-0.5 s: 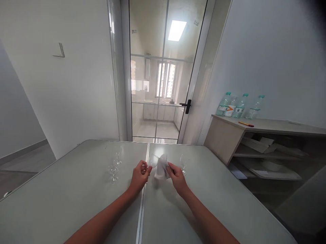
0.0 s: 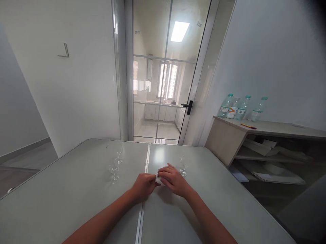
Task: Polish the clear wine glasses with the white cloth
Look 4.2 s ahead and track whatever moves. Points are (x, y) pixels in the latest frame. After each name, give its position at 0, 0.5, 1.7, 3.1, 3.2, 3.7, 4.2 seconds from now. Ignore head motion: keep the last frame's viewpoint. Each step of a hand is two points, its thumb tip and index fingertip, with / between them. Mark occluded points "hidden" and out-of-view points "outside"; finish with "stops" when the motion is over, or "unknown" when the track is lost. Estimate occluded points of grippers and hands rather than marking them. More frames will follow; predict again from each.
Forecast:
clear wine glass: (159, 179) (164, 179) (157, 176) (156, 172) stops
white cloth: (159, 180) (170, 185) (162, 189) (162, 184) (162, 183) (161, 188) (159, 187)
left hand: (158, 182)/(153, 187) (159, 178)/(151, 182) (156, 180)/(156, 162) (156, 178)/(153, 169) stops
right hand: (162, 179)/(156, 178) (167, 169)/(166, 176) (162, 178)/(158, 181) (160, 179)/(159, 177) (159, 179)/(161, 177) (159, 183)/(155, 180) (155, 180)/(155, 181)

